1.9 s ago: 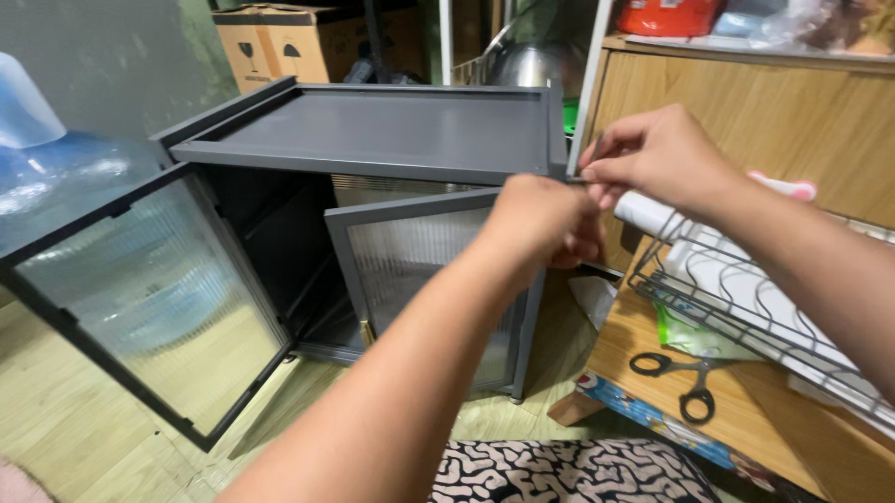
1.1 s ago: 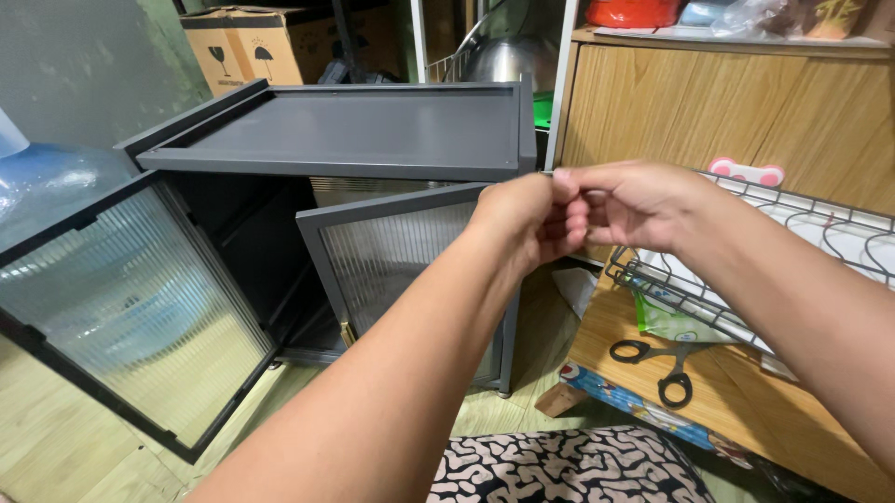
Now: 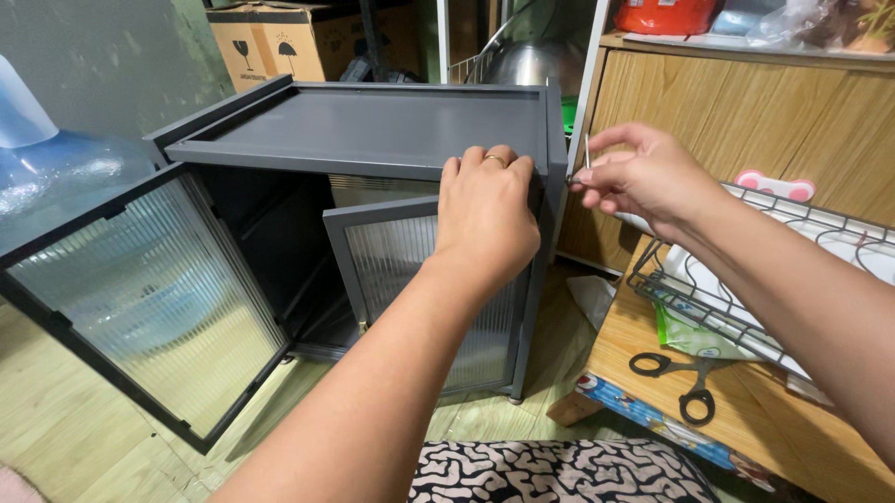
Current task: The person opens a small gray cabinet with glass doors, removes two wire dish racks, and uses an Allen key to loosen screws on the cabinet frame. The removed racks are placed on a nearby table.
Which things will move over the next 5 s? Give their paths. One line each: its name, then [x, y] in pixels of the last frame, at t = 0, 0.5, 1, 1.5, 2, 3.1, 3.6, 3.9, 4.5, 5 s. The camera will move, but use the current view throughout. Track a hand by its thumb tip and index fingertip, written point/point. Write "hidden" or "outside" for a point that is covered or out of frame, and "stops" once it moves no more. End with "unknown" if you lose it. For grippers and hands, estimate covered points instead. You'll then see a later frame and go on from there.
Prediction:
silver Allen key: [587, 156] [598, 167] [588, 184] [579, 214] [590, 186] [592, 203] [602, 194] [599, 169] [600, 187] [597, 163]
right hand: [589, 171]/[584, 156] [593, 184]/[580, 182] [605, 170]/[583, 178] [588, 197]/[588, 190] [592, 189]/[587, 182] [577, 175]/[574, 198] [579, 174]/[580, 191] [575, 177]/[576, 184] [584, 177]/[584, 176] [581, 179]/[581, 174]

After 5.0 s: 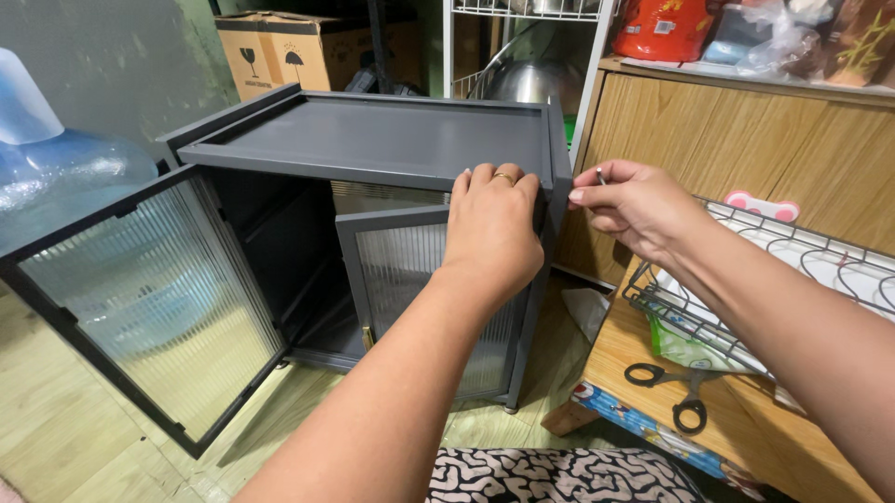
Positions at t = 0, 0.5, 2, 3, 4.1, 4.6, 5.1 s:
ribbed glass cabinet door: [425, 302] [444, 305] stops
silver Allen key: [600, 177] [597, 179] [598, 210] [596, 211] [617, 218] [621, 222] [620, 226]
left hand: [516, 229]/[530, 194] [447, 195]/[429, 205] [491, 220]/[479, 169] [492, 225]/[482, 169] [509, 193]/[494, 175] stops

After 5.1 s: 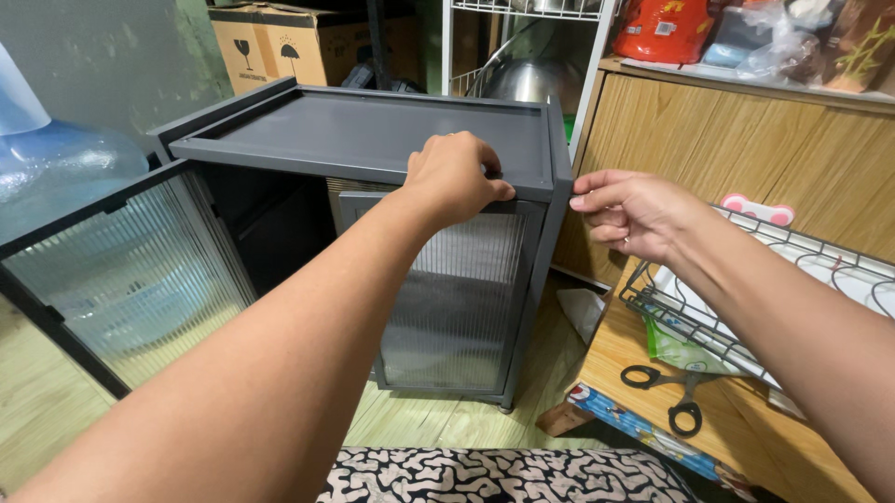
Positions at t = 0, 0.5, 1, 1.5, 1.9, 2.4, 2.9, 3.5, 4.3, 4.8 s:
silver Allen key: [620, 228] [624, 227] [629, 230] [623, 229] [623, 223] [611, 222] [617, 232] [615, 226] [631, 235] [667, 293]
right hand: [578, 203]/[580, 189] [578, 202]/[582, 188] [584, 197]/[584, 193] [578, 199]/[581, 192] [584, 196]/[586, 189] [580, 197]/[585, 189] [582, 206]/[590, 191] [580, 206]/[588, 192] [585, 205]/[586, 192] [642, 218]/[637, 209]

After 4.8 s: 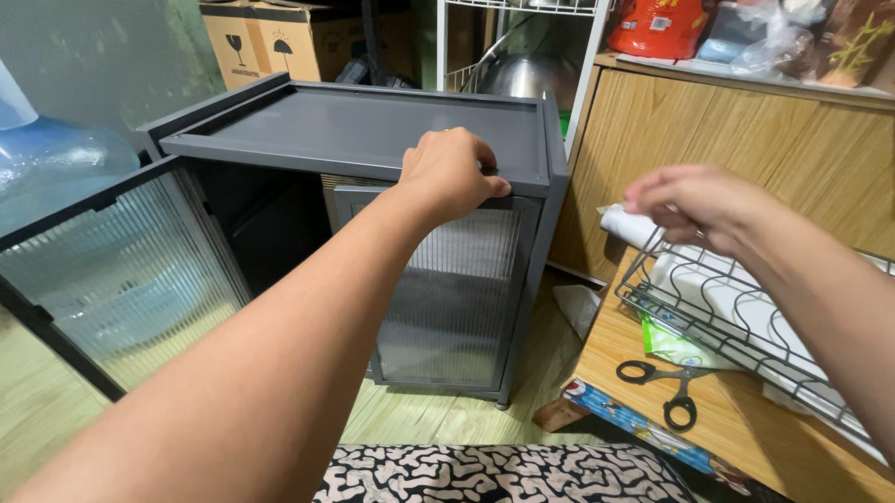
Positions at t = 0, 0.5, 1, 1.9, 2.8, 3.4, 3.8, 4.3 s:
silver Allen key: [661, 283] [691, 332] [705, 358] [719, 404] [717, 375] hidden hidden hidden
silver screw: hidden hidden hidden [692, 403] [661, 364] [656, 356] [653, 366] [647, 371]
black-handled scissors: [671, 383] [671, 383] [671, 383] [719, 432] [722, 418] stops
right hand: [636, 209]/[631, 201] [673, 347]/[679, 344] [679, 360]/[681, 360] [708, 405]/[701, 398] [694, 380]/[691, 368] [673, 370]/[670, 363] [668, 374]/[672, 377] [656, 380]/[654, 374]

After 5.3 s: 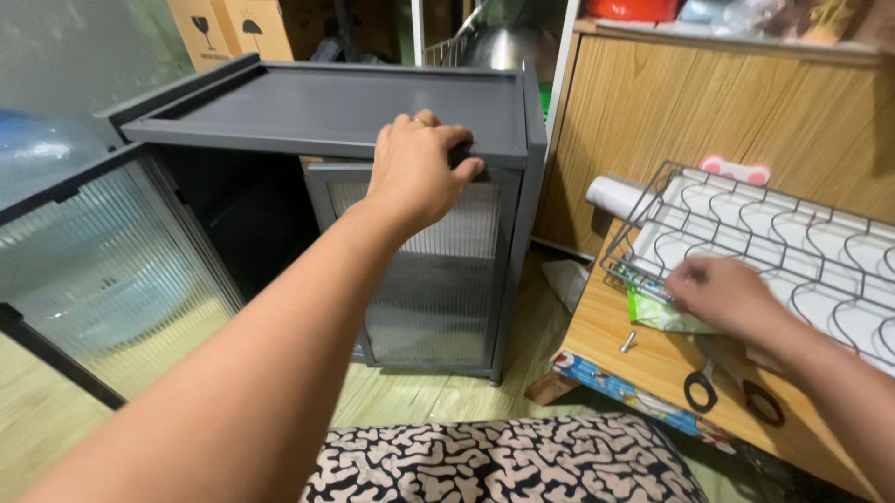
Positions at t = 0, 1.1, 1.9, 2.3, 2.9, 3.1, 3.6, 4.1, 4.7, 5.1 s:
small gray metal cabinet: [347, 196] [337, 231] [350, 217] [345, 208] [369, 214] [371, 226] [354, 236] [336, 250] stops
ribbed glass cabinet door: [101, 279] [189, 310] [342, 322] stops
silver Allen key: hidden hidden hidden hidden hidden hidden hidden [248, 204] [105, 275] [122, 257]
left hand: [478, 164]/[463, 131] [177, 204]/[163, 235] [141, 115]/[116, 130] [141, 111]/[125, 136] [120, 169]/[115, 173] [144, 191]/[133, 205] [150, 237]/[159, 231] [149, 224]/[138, 226] [97, 263]/[114, 277] [119, 271]/[129, 273]
right hand: [666, 284]/[668, 289] [535, 169]/[546, 165] [524, 186]/[552, 190] [528, 185]/[554, 189] [570, 149]/[592, 148] [584, 145]/[602, 142] [555, 104]/[544, 99] [248, 179]/[261, 183] [136, 246]/[121, 241] [216, 192]/[217, 180]

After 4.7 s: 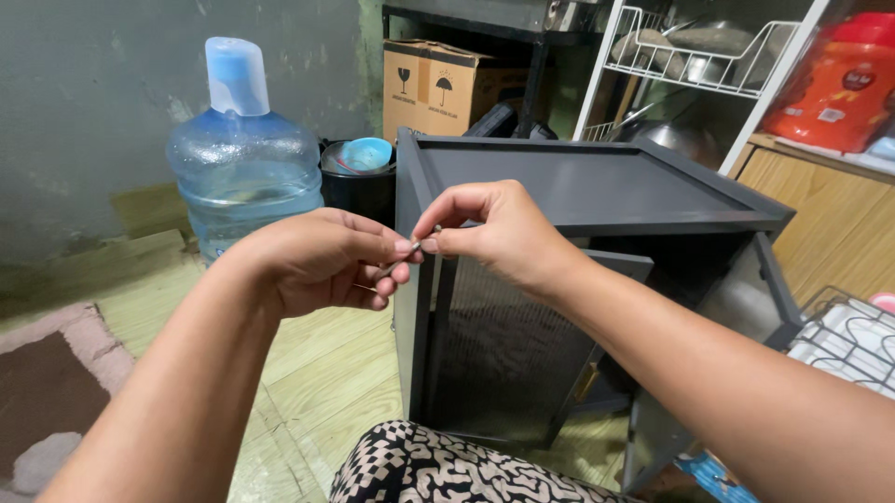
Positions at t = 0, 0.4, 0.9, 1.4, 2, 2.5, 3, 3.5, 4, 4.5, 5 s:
silver Allen key: [406, 256] [384, 242] [387, 248] [392, 248] [399, 245] stops
left hand: [404, 246]/[408, 258] [380, 252]/[384, 255] [386, 252]/[389, 257] [389, 250]/[394, 256] [403, 248]/[402, 258] [406, 255]/[403, 267] [412, 247]/[407, 269] [403, 246]/[399, 265] [411, 246]/[408, 269] [416, 252]/[414, 272] [410, 251]/[400, 258]
right hand: [434, 241]/[423, 235] [478, 213]/[476, 204] [479, 220]/[480, 217] [479, 225]/[480, 217] [481, 237]/[484, 217] [481, 236]/[484, 217] [484, 248]/[485, 215] stops

